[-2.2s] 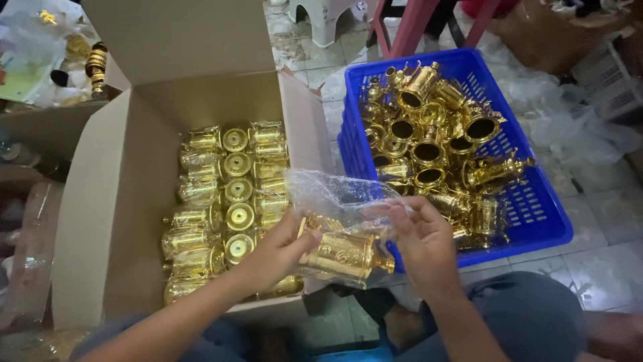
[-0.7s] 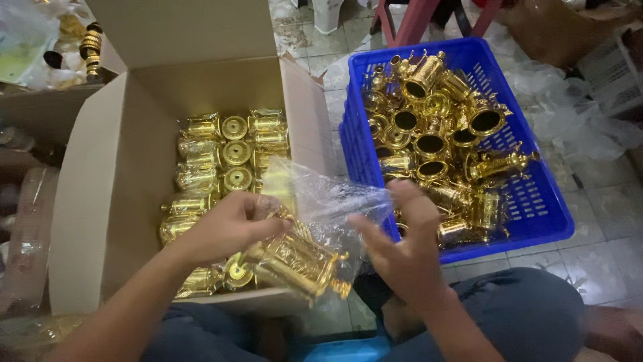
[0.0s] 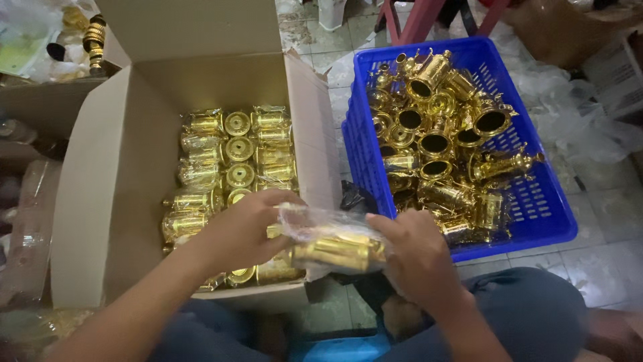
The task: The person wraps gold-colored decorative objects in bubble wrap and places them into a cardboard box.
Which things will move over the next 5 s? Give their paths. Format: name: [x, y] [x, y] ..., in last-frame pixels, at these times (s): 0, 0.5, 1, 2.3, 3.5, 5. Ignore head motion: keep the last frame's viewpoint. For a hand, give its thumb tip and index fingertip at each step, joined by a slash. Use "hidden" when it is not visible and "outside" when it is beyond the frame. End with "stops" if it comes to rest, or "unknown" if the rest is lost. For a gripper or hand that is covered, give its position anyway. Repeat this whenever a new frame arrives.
gold trophy cup: [337, 251] [360, 246] [366, 265] [329, 217] [329, 210] [334, 227]
clear plastic bag: [332, 236] [350, 233] [366, 254] [332, 211] [329, 217] [338, 221]
left hand: [296, 238]/[309, 223] [294, 217]/[310, 197] [320, 220]/[358, 258] [315, 165]/[309, 169] [348, 230]/[325, 259] [342, 208]/[339, 209]
right hand: [386, 244]/[373, 222] [410, 234]/[404, 229] [406, 248]/[402, 243] [342, 233]/[355, 237] [339, 234]/[345, 258] [351, 218]/[346, 213]

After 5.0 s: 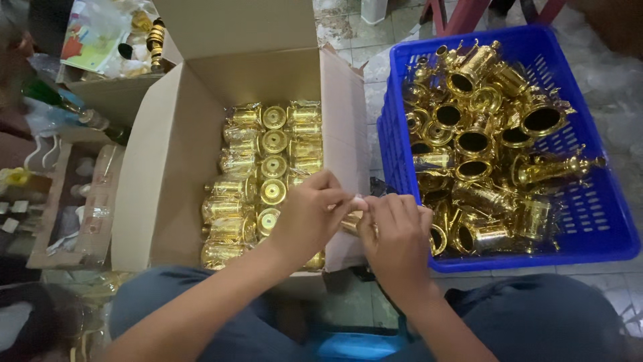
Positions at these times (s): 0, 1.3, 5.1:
gold trophy cup: [350, 219] [364, 172] [253, 157]
clear plastic bag: [354, 213] [365, 181] [254, 157]
left hand: [359, 201]/[356, 202] [363, 195]/[349, 195] [270, 158]/[257, 143]
right hand: [368, 211]/[363, 207] [381, 198]/[387, 207] [331, 261]/[327, 254]

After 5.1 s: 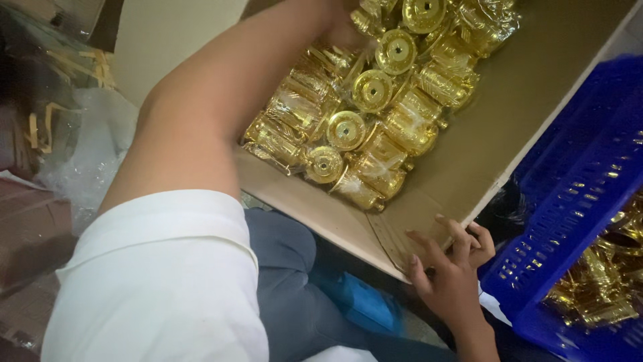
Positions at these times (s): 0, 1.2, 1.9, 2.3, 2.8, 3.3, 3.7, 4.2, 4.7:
gold trophy cup: [347, 25] [434, 37] [412, 44] [415, 44] [302, 38] [300, 47] [312, 23] stops
clear plastic bag: [349, 27] [434, 37] [412, 44] [415, 44] [302, 38] [300, 47] [312, 23] stops
left hand: [380, 48]/outside [445, 101]/[468, 59] [424, 104]/[442, 69] [431, 100]/[450, 60] [334, 48]/[332, 5] [317, 68]/[334, 22] [319, 61]/outside outside/[476, 349] outside/[533, 358]
right hand: [415, 254]/[410, 239] [438, 274]/[438, 260] [421, 269]/[422, 253] [421, 269]/[425, 253] [419, 224]/[431, 192] [451, 204]/[452, 181] [457, 197]/[459, 199] [427, 181]/[427, 189] [478, 232]/[473, 231]

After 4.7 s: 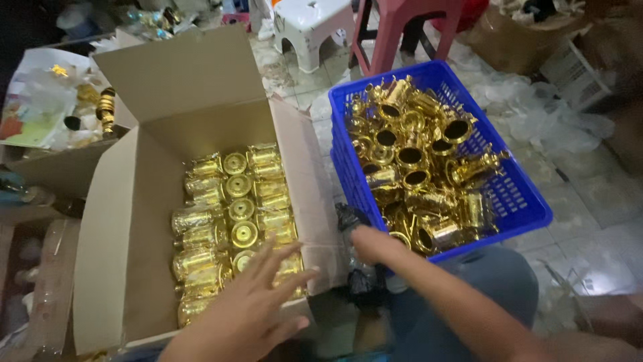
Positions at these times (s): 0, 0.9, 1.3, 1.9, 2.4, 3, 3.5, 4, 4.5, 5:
clear plastic bag: [356, 256] [344, 242] [324, 262] [312, 244] [315, 224] [299, 230] [297, 237] [289, 219] [278, 229] [284, 240]
left hand: [308, 323]/[319, 277] [295, 302]/[299, 263] [307, 278]/[317, 252] [273, 253]/[268, 243] [302, 258]/[302, 263] [279, 245]/[275, 230] [295, 255]/[290, 246] [267, 256]/[294, 242] [253, 238]/[268, 216] [244, 255]/[253, 242]
right hand: [360, 254]/[360, 256] [346, 224]/[344, 222] [331, 239]/[326, 246] [353, 212]/[350, 192] [301, 284]/[306, 278] [315, 255]/[338, 258] [326, 245]/[317, 244] [331, 247]/[328, 239] [319, 253]/[303, 235] [410, 158]/[412, 138]

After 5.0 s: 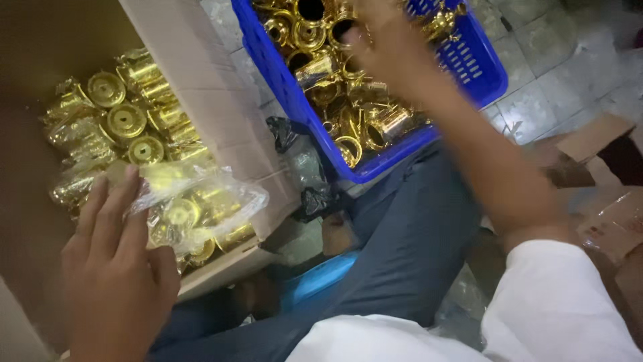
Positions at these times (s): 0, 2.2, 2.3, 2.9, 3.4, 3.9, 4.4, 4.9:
clear plastic bag: [199, 204] [193, 207] [175, 202] [169, 153] [128, 159] [98, 147] [190, 165] [112, 174]
gold trophy cup: [434, 28] hidden [375, 18] [145, 286] [138, 255] [172, 257] [177, 243] [263, 168]
left hand: [145, 245]/[150, 224] [185, 243]/[161, 227] [190, 242]/[141, 215] [118, 349]/[144, 189] [185, 252]/[141, 187] [214, 246]/[158, 187] [197, 240]/[181, 184] [93, 222]/[81, 182]

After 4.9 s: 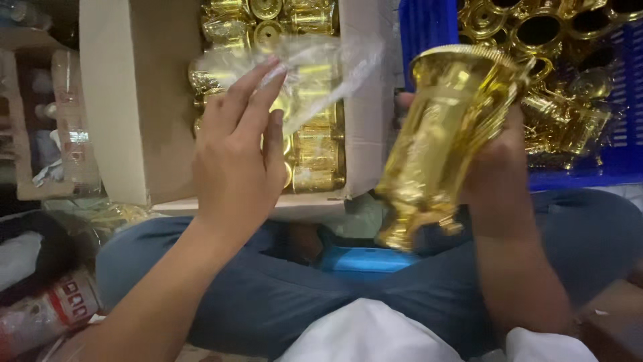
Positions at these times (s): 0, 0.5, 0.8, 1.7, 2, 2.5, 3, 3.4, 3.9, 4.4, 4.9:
clear plastic bag: [306, 78] [324, 105] [325, 122] [375, 144] [401, 137] [424, 127] [413, 146] [418, 149] [405, 155] [419, 143] [465, 106]
gold trophy cup: [447, 136] [495, 117] [484, 129] [341, 136] [342, 127] [371, 132] [366, 155] [360, 154] [361, 160] [365, 154] [424, 96]
left hand: [269, 114]/[283, 73] [265, 143]/[290, 81] [285, 151]/[307, 97] [348, 196]/[398, 152] [385, 205]/[400, 151] [359, 168]/[341, 112] [362, 155]/[343, 87] [359, 178]/[355, 104] [375, 154]/[373, 111] [360, 154]/[357, 88] [348, 160]/[350, 127]
right hand: [442, 125]/[446, 83] [538, 71]/[463, 62] [475, 139]/[521, 109] [375, 182]/[363, 132] [410, 168]/[392, 117] [423, 113]/[426, 80] [381, 149]/[406, 113] [443, 138]/[414, 122] [426, 124]/[389, 118] [454, 113]/[428, 99] [521, 81]/[506, 68]

